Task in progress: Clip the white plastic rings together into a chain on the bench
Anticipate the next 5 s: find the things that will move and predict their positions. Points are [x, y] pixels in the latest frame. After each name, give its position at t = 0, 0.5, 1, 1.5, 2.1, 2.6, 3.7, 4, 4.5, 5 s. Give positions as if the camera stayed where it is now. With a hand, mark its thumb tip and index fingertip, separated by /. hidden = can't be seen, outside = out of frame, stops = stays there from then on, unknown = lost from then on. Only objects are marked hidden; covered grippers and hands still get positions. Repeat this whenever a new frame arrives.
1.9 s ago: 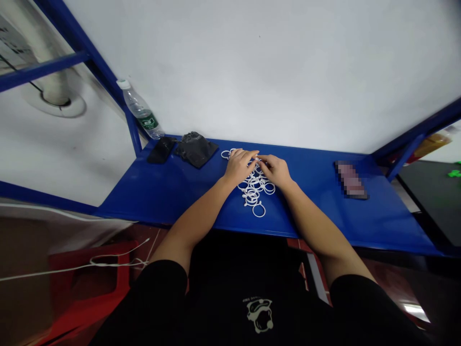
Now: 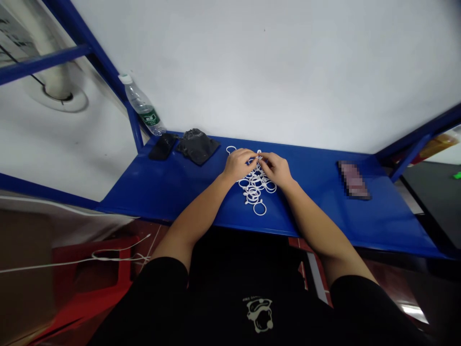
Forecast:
white plastic ring: [259, 155] [259, 158] [250, 155] [234, 150] hidden hidden hidden hidden hidden hidden
left hand: [255, 157]/[257, 158] [257, 158]/[258, 162] [250, 153]/[252, 151] [231, 153]/[233, 152] [256, 157]/[259, 153] [254, 155]/[258, 154] [252, 158]/[254, 158] [251, 158]/[253, 158] [244, 160]/[249, 159] [258, 165]/[257, 157]
right hand: [259, 161]/[255, 155] [261, 160]/[256, 157] [260, 161]/[256, 157] [260, 162]/[255, 161] [258, 161]/[254, 154] [258, 161]/[254, 154] [260, 160]/[256, 156] [259, 162]/[255, 158] [254, 192]/[252, 158] [255, 198]/[249, 162]

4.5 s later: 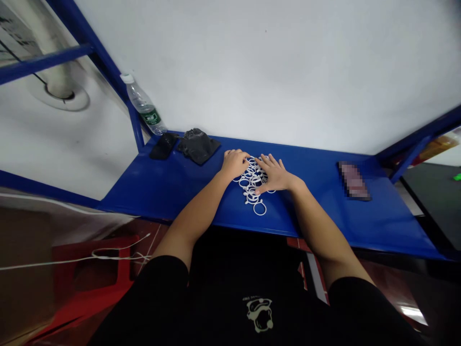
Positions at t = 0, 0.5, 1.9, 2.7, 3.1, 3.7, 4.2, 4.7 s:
pile of white plastic rings: [254, 182] [255, 182] [254, 180] [258, 177] [258, 176] [259, 176] [258, 172] [258, 172]
left hand: [245, 160]/[250, 158] [258, 165]/[257, 157] [259, 164]/[256, 154] [259, 161]/[255, 152] [262, 164]/[259, 155] [263, 168]/[259, 154] stops
right hand: [255, 192]/[253, 158] [256, 198]/[250, 162] [250, 190]/[248, 156] [260, 177]/[259, 153] [256, 183]/[264, 148] [274, 185]/[271, 154] [263, 176]/[267, 150] [271, 185]/[273, 157]

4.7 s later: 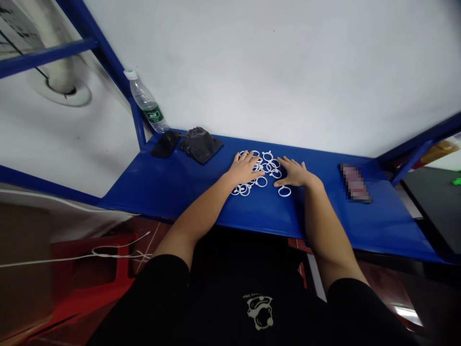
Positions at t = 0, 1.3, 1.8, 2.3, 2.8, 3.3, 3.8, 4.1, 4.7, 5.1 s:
left hand: [265, 172]/[260, 158] [263, 171]/[264, 164] [262, 165]/[261, 157] [263, 167]/[261, 161] [263, 164]/[263, 159] [261, 161]/[262, 163] [262, 163]/[261, 167] [265, 165]/[262, 167] [258, 165]/[258, 162] [254, 163]/[256, 164]
right hand: [272, 186]/[274, 158] [263, 165]/[259, 159] [266, 162]/[264, 156] [269, 162]/[266, 155] [271, 157]/[267, 154] [265, 161]/[261, 158] [266, 164]/[262, 163] [268, 165]/[264, 165] [279, 156]/[278, 153] [277, 156]/[275, 154]

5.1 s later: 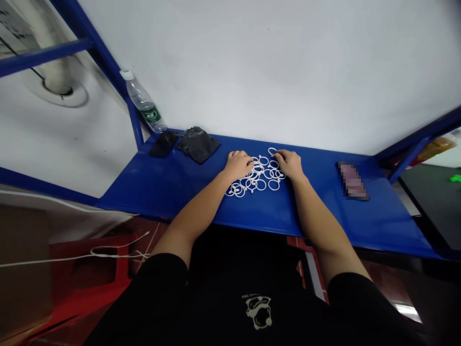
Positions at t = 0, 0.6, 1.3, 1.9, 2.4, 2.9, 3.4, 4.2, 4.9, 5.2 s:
white plastic ring: hidden [259, 155] [261, 155] [260, 159] [260, 156] [274, 152] stops
white plastic ring: hidden hidden hidden hidden hidden hidden [262, 164] [260, 161] [259, 157] [268, 153]
left hand: [252, 162]/[254, 162] [252, 158]/[258, 156] [255, 157]/[259, 154] [253, 158]/[259, 159] [249, 155]/[258, 149] [260, 168]/[263, 166] [260, 166]/[260, 166] [255, 161]/[260, 161] [252, 156]/[259, 150] [254, 162]/[256, 160]
right hand: [275, 154]/[273, 152] [261, 161]/[259, 155] [260, 162]/[258, 161] [257, 165]/[254, 164] [260, 162]/[255, 159] [277, 155]/[274, 148] [262, 166]/[261, 163] [262, 161]/[263, 164] [261, 160]/[263, 162] [269, 156]/[270, 152]

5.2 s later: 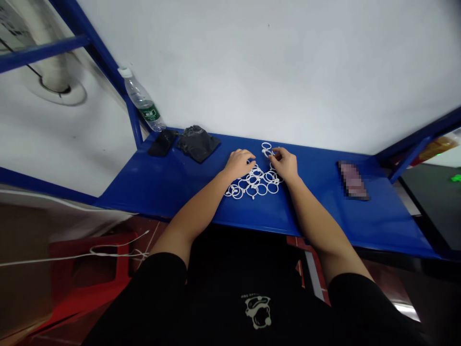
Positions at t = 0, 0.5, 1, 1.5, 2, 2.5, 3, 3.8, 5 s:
white plastic ring: hidden [274, 165] [271, 160] [265, 161] [270, 163] [279, 162] [277, 154] hidden hidden
white plastic ring: hidden hidden hidden hidden hidden hidden [256, 161] [261, 159] [276, 160]
left hand: [254, 161]/[256, 159] [255, 165]/[257, 164] [258, 164]/[261, 158] [260, 162]/[259, 165] [258, 164]/[258, 162] [251, 164]/[255, 164] [255, 157]/[252, 162] [257, 159]/[255, 164] [243, 154]/[245, 156]
right hand: [270, 155]/[270, 151] [275, 163]/[269, 159] [271, 163]/[267, 162] [263, 163]/[260, 163] [274, 160]/[268, 160] [280, 156]/[272, 157] [276, 151]/[275, 147] [263, 157]/[262, 159] [280, 155]/[273, 156]

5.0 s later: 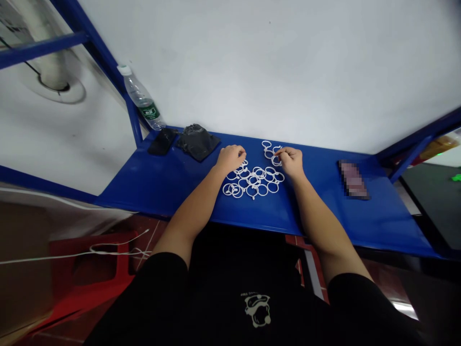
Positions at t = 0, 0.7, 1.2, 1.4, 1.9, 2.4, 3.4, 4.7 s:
white plastic ring: [243, 157] [250, 157] [258, 156] [258, 159] [259, 160] [276, 156] hidden hidden
left hand: [243, 154]/[245, 155] [246, 153]/[249, 153] [254, 158]/[258, 154] [253, 159]/[258, 157] [251, 159]/[256, 162] [254, 166]/[256, 163] [252, 156]/[257, 154] [255, 160]/[259, 157]
right hand: [280, 154]/[273, 155] [273, 152]/[270, 148] [260, 159]/[256, 156] [259, 159]/[256, 158] [258, 161]/[255, 161] [274, 151]/[275, 146] [258, 161]/[258, 163] [263, 159]/[260, 158]

